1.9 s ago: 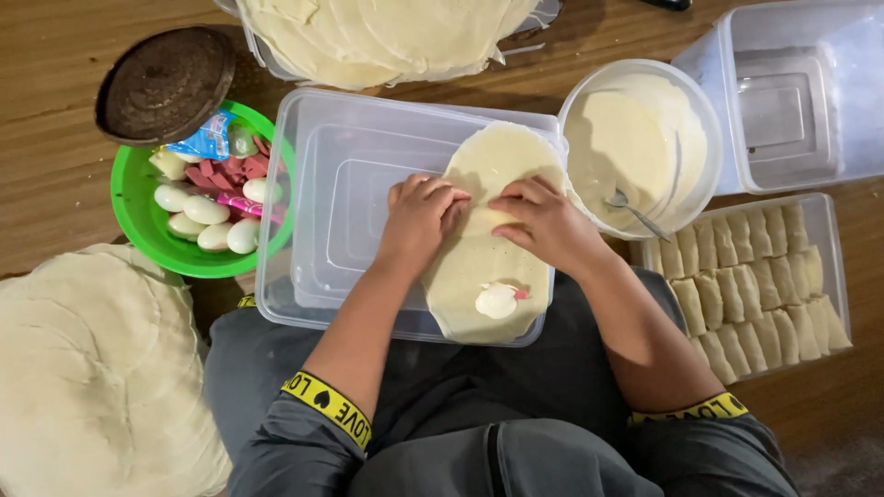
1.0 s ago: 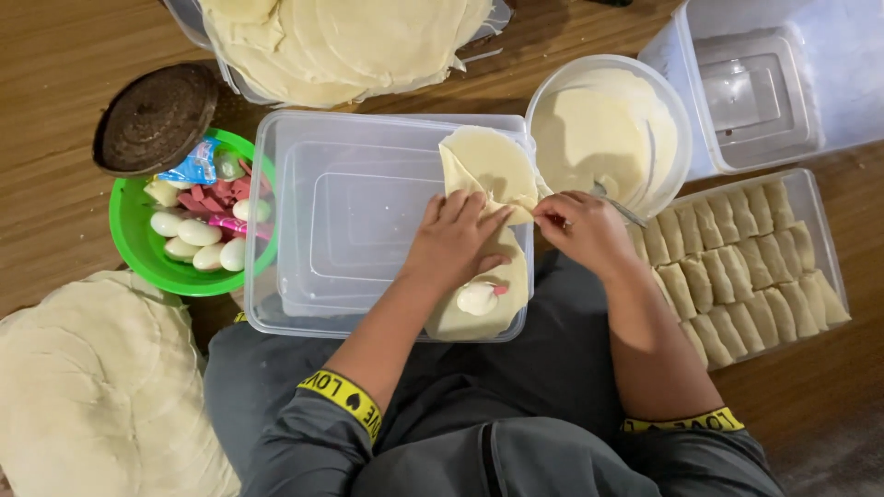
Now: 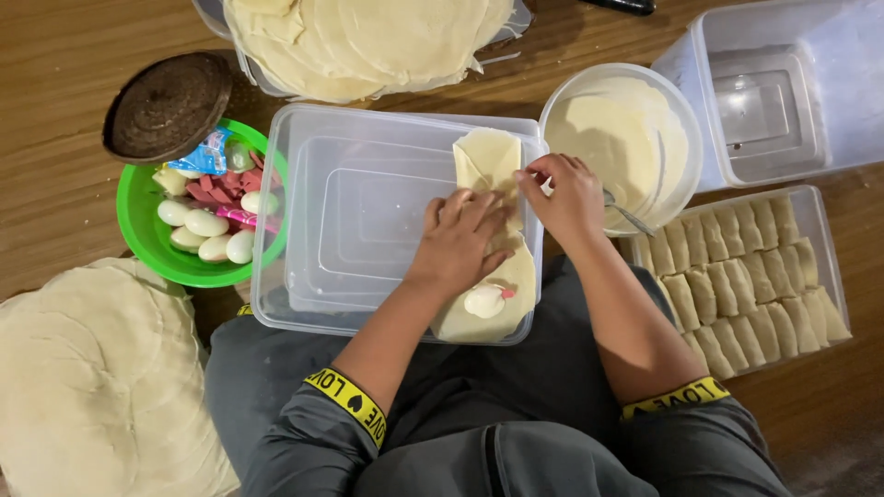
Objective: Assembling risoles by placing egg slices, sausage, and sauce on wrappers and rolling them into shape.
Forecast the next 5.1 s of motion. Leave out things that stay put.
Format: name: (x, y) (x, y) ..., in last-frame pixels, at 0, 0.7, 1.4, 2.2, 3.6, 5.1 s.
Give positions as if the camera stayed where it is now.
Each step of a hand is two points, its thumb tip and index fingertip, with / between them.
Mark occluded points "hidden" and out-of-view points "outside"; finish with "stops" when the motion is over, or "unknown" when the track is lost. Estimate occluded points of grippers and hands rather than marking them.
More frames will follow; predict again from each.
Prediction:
filled risole wrapper: (488, 177) (487, 177) (492, 181) (495, 153) (588, 298) hidden
filled risole wrapper: (486, 295) (486, 295) (486, 295) (486, 295) (486, 295) (475, 281)
left hand: (505, 256)/(506, 210) (487, 232)/(490, 208) (485, 205)/(473, 191) (464, 172)/(460, 154) (551, 297)/(570, 254) (463, 349)/(456, 340)
right hand: (523, 178)/(533, 175) (503, 229)/(509, 206) (512, 207)/(511, 193) (525, 173)/(519, 147) (591, 319)/(592, 264) (532, 332)/(535, 327)

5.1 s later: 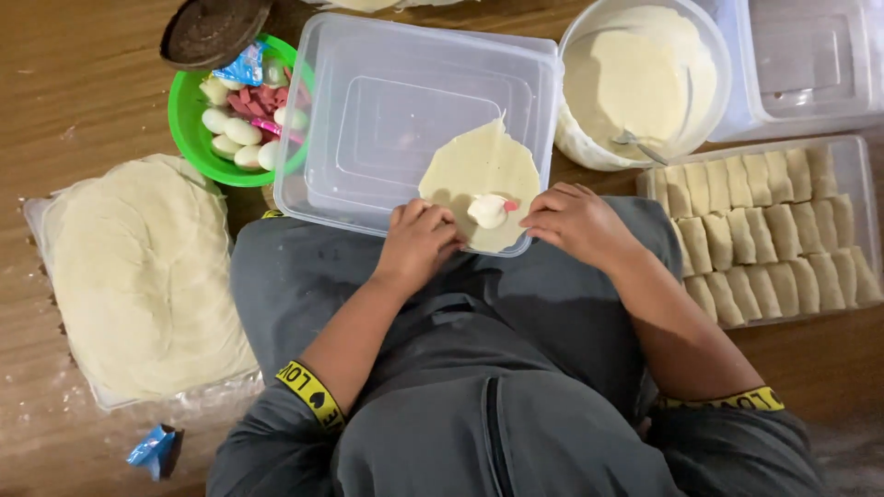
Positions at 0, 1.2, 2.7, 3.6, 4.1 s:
filled risole wrapper: (481, 191) (482, 183) (489, 173) (434, 147) (434, 147)
left hand: (461, 248)/(455, 237) (448, 217)/(454, 208) (510, 249)/(507, 207) (334, 46)/(324, 27) (237, 12)/outside
right hand: (527, 229)/(530, 224) (501, 218)/(491, 196) (516, 179)/(527, 177) outside outside

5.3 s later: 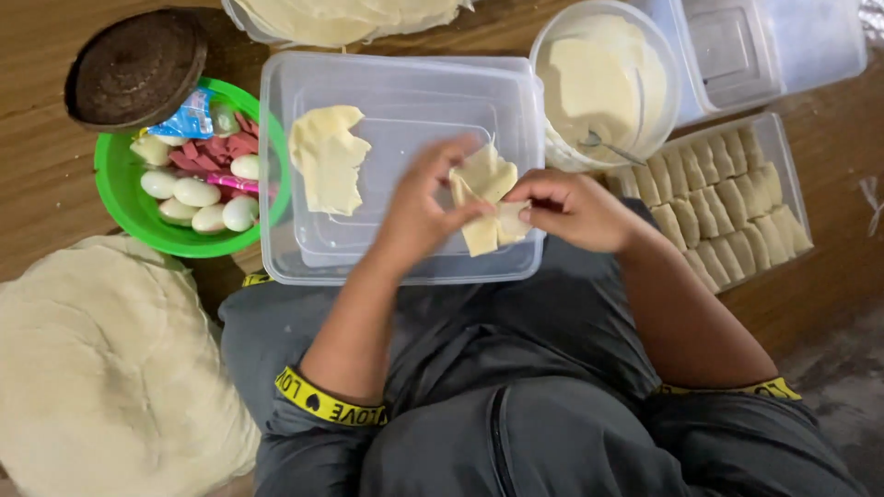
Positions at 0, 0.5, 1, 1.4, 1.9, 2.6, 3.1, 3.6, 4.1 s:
filled risole wrapper: (486, 202) (491, 203) (489, 200) (492, 195) (493, 180) (489, 171) (493, 155) (519, 194) (551, 196)
left hand: (487, 203)/(466, 151) (493, 235)/(491, 231) (490, 251)/(493, 228) (494, 229)/(484, 214) (479, 200)/(471, 188) (470, 194)/(466, 167) (472, 159)/(469, 137) (520, 196)/(527, 160) (502, 221)/(558, 185)
right hand: (521, 216)/(509, 202) (516, 233)/(519, 226) (514, 250)/(513, 222) (525, 230)/(526, 213) (530, 192)/(528, 180) (512, 183)/(508, 159) (517, 172)/(511, 136) (559, 274)/(549, 169) (589, 235)/(607, 180)

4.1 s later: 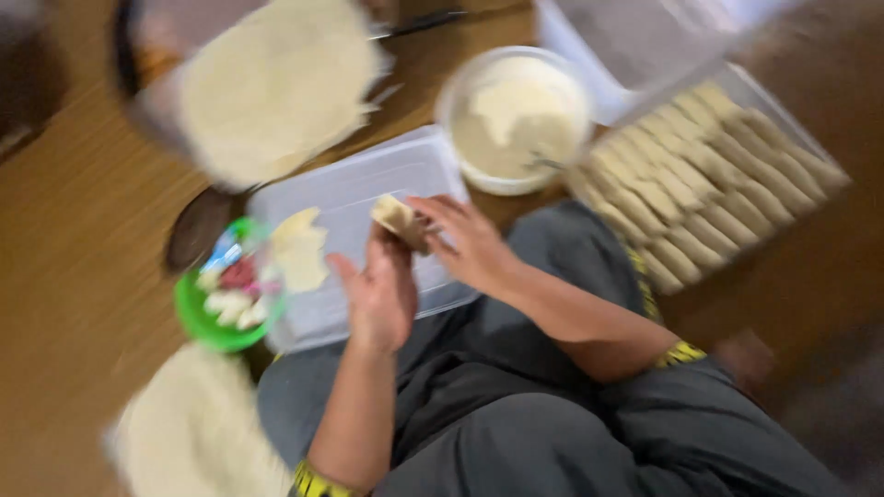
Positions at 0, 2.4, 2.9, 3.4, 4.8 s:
torn wrapper scrap: (298, 250) (298, 250) (298, 250) (295, 216) (112, 205)
round pale wrapper: hidden (220, 440) (220, 440) (218, 446) (200, 480)
left hand: (330, 255)/(388, 213) (156, 479)/(146, 466) (165, 449)/(146, 435) (176, 451)/(166, 439) outside
right hand: (424, 244)/(414, 199) (536, 155)/(528, 140) (253, 284)/(223, 262) (284, 189)/(296, 185) (143, 483)/(154, 478)

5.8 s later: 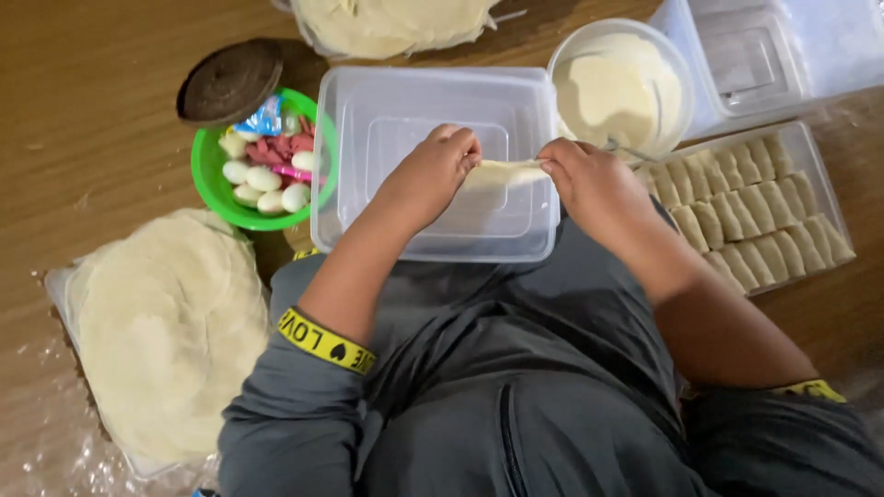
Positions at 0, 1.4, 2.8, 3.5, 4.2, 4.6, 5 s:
round pale wrapper: hidden (88, 319) (321, 309) (390, 197) (375, 181) stops
round pale wrapper: hidden hidden hidden hidden (96, 293) (107, 276) (88, 316)
left hand: (476, 161)/(469, 162) (119, 294)/(76, 275) (232, 296)/(233, 292) (366, 278)/(358, 256) (101, 276)/(94, 264) (72, 274)/(78, 271) (69, 330)/(55, 322)
right hand: (543, 169)/(545, 161) (274, 234)/(249, 204) (328, 259)/(325, 262) (414, 258)/(405, 231) (190, 237)/(175, 225) (120, 267)/(103, 250) (91, 313)/(80, 301)

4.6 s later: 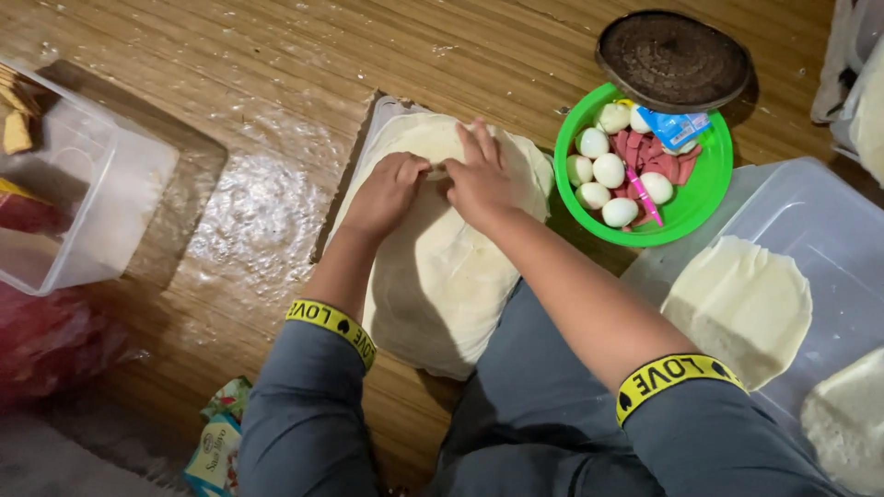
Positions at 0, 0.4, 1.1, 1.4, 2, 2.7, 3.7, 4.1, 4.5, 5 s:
round pale wrapper: (428, 186) (389, 206) (426, 360) (669, 445) (770, 293) (766, 278) stops
round pale wrapper: hidden hidden hidden hidden hidden (425, 203) (384, 274) (650, 454) outside outside
left hand: (424, 177)/(424, 172) (373, 208)/(371, 194) (409, 375)/(402, 352) (684, 444)/(672, 423) (707, 373)/(718, 349) (444, 190)/(447, 179) (352, 289)/(360, 270) (628, 422)/(629, 414) outside (845, 487)/(862, 455)
right hand: (450, 193)/(447, 165) (410, 220)/(408, 201) (477, 374)/(476, 359) (786, 482)/(774, 458) (776, 401)/(789, 373) (599, 281)/(604, 267) (411, 297)/(412, 289) (727, 445)/(710, 432) outside outside

